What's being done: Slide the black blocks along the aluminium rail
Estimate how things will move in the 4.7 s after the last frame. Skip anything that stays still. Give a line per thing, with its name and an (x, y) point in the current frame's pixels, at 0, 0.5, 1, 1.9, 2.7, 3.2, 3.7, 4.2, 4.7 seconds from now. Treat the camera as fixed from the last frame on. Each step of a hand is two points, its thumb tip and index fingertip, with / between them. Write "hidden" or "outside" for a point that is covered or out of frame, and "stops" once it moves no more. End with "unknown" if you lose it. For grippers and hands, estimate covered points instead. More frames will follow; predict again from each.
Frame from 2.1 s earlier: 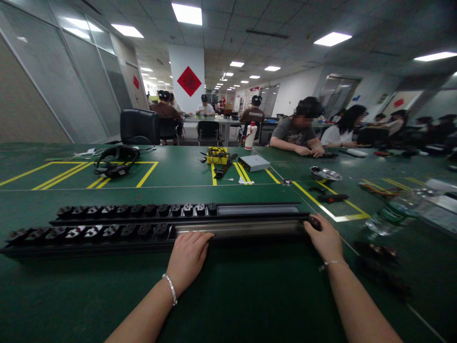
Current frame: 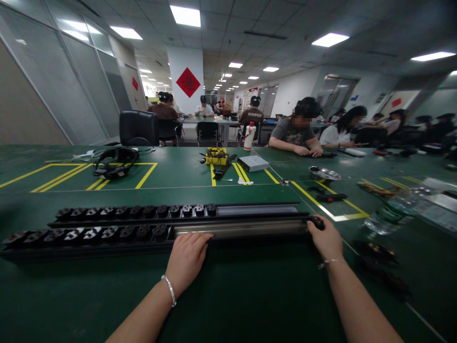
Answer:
black block: (318, 222) (318, 223) (319, 222) (321, 222) (321, 223) (322, 223) (324, 223) (327, 224) (328, 224)
right hand: (309, 222)/(313, 218) (310, 221)/(314, 217) (311, 221)/(315, 217) (311, 221)/(318, 215) (312, 222)/(317, 217) (313, 222)/(318, 217) (315, 221)/(320, 218) (317, 221)/(323, 221) (318, 221)/(324, 221)

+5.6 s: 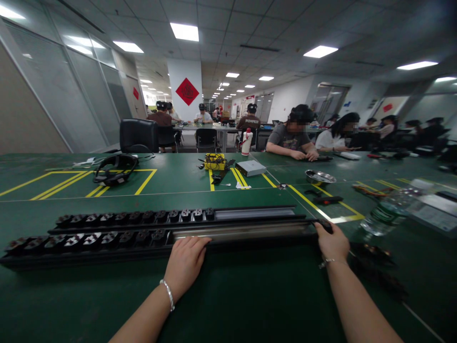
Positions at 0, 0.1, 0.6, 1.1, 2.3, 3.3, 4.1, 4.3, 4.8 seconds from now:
black block: (326, 227) (327, 227) (329, 227) (329, 227) (338, 236) (340, 245) stops
left hand: (203, 248)/(210, 240) (203, 248)/(210, 240) (203, 248)/(210, 241) (202, 249)/(209, 241) (203, 249)/(210, 241) (202, 244)/(207, 237) (179, 237)/(177, 228) stops
right hand: (317, 222)/(324, 223) (317, 223)/(324, 223) (318, 223)/(326, 224) (318, 223)/(326, 224) (330, 235)/(340, 232) (268, 229)/(267, 213) (243, 234)/(237, 222) stops

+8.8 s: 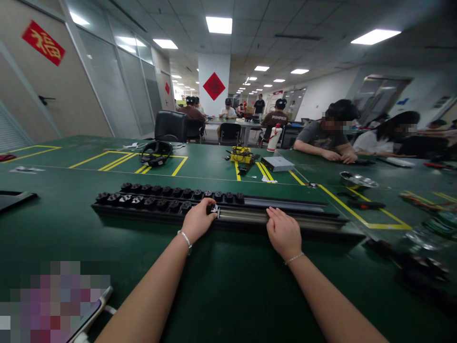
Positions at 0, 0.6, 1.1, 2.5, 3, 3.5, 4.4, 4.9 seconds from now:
left hand: (215, 215)/(215, 204) (216, 214)/(216, 204) (212, 215)/(217, 204) (212, 215)/(210, 220) (212, 215)/(211, 219) stops

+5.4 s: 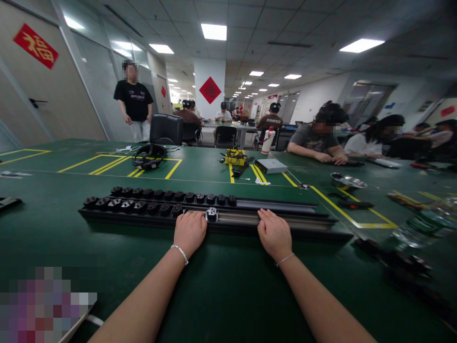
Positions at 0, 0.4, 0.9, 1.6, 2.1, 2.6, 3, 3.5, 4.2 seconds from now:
left hand: (203, 218)/(205, 219) (204, 218)/(205, 220) (204, 218)/(206, 219) (205, 218)/(207, 217) (205, 218)/(208, 215) (205, 217)/(209, 210) (213, 219)/(214, 209) stops

